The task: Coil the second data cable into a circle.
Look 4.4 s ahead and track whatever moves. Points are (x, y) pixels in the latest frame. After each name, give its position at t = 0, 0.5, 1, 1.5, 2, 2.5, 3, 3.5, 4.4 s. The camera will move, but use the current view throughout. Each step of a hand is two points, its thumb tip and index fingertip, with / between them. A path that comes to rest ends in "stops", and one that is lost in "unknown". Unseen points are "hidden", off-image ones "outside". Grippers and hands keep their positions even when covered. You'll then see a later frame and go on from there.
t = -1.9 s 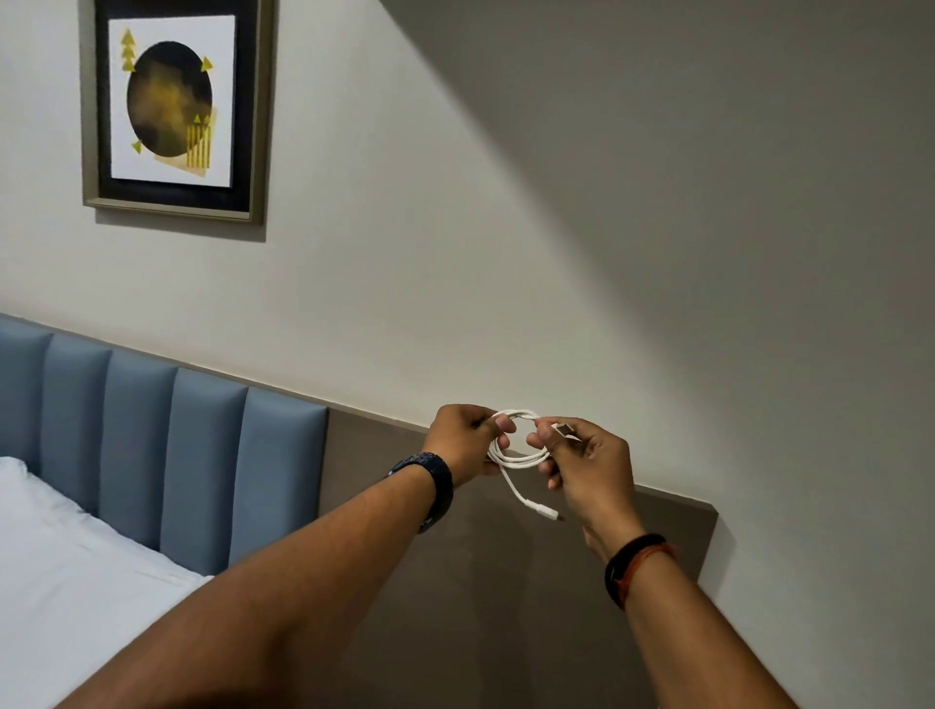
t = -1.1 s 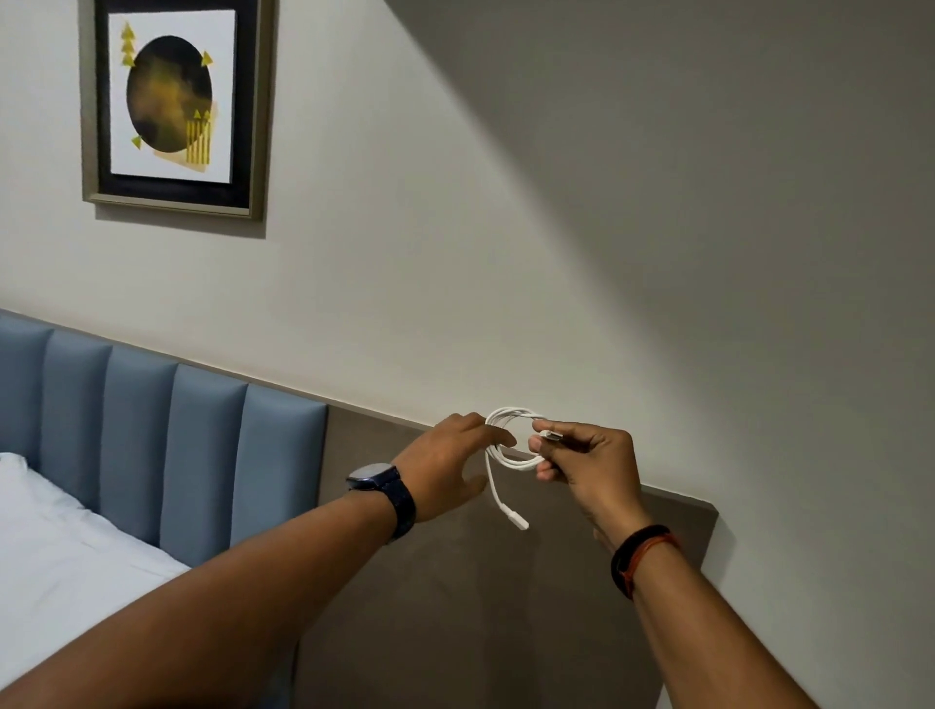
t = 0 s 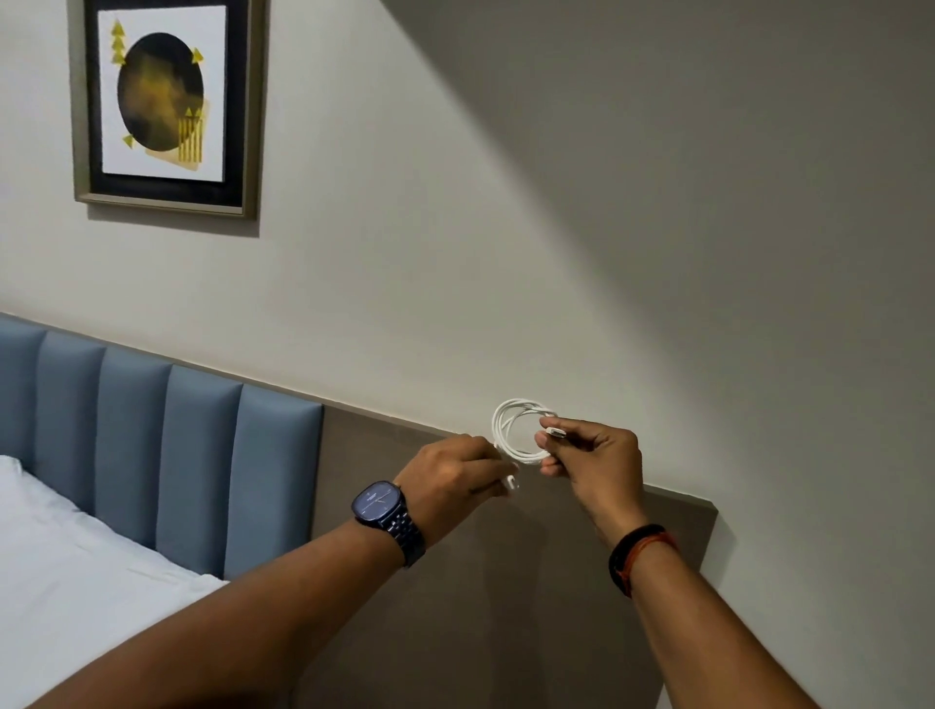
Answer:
white data cable: (523, 433) (522, 430) (521, 432) (505, 427) (535, 410) (538, 409) (533, 411) (526, 402) (503, 426)
left hand: (506, 489)/(510, 471) (517, 442)/(522, 435) (529, 446)/(510, 438) (506, 443)/(503, 433) (501, 478)/(502, 478) (498, 473)/(495, 476) (526, 432)/(505, 421) (531, 419)/(519, 414) (501, 445)/(479, 428)
right hand: (538, 438)/(540, 422) (535, 439)/(538, 420) (538, 438)/(542, 422) (517, 434)/(522, 416) (552, 405)/(556, 389) (555, 408)/(559, 392) (549, 419)/(548, 403) (547, 419)/(541, 396) (514, 433)/(518, 417)

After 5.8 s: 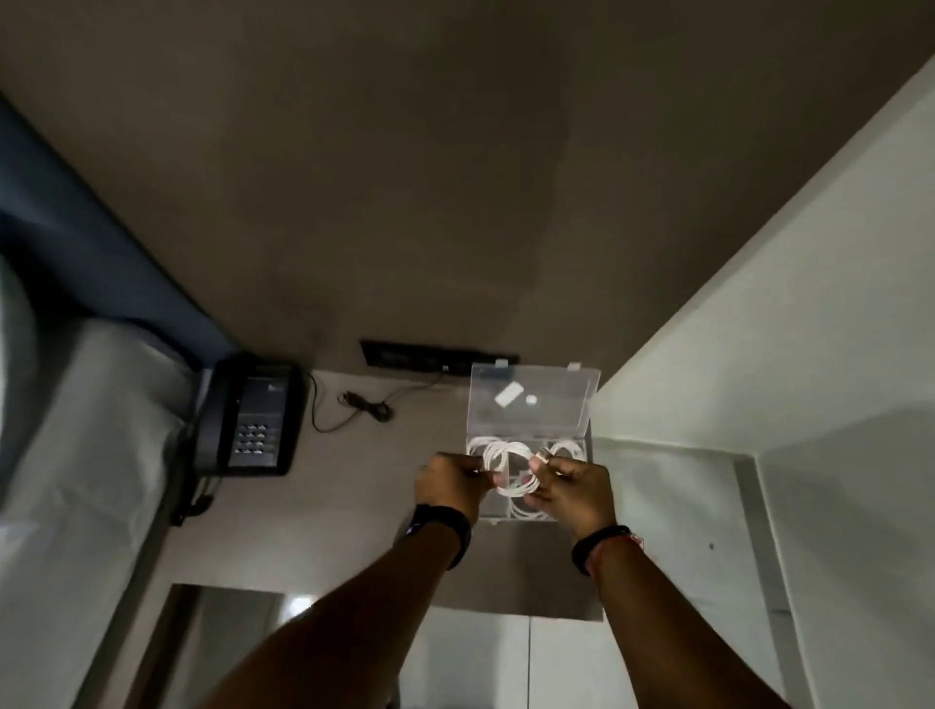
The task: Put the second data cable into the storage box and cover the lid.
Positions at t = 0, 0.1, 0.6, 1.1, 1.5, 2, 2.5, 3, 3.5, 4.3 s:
white data cable: (511, 468) (500, 474) (488, 485) (485, 484) (482, 488) stops
left hand: (505, 474)/(495, 468) (492, 487)/(489, 485) (483, 491)/(478, 495) (472, 510)/(467, 502) (471, 491)/(466, 491) (468, 493)/(475, 468) (473, 495)/(470, 487) (475, 505)/(470, 487) (485, 505)/(464, 487) (452, 373)/(457, 395)
right hand: (529, 464)/(526, 464) (518, 479)/(519, 474) (500, 493)/(506, 481) (501, 491)/(498, 493) (504, 500)/(495, 496) (489, 499)/(492, 506) (490, 501)/(496, 505) (487, 507)/(498, 506) (479, 525)/(500, 502) (587, 411)/(599, 414)

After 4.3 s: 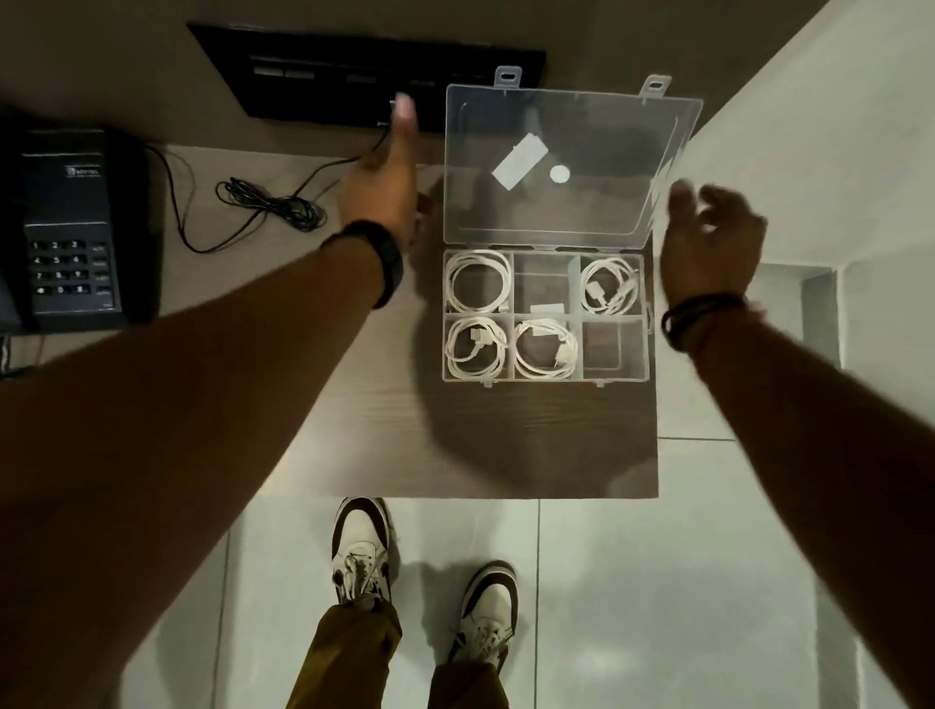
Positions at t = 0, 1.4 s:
clear plastic storage box lid: (561, 168) (532, 278)
left hand: (406, 103)/(424, 165) (479, 363)/(457, 329)
right hand: (677, 179)/(691, 191) (593, 356)/(600, 321)

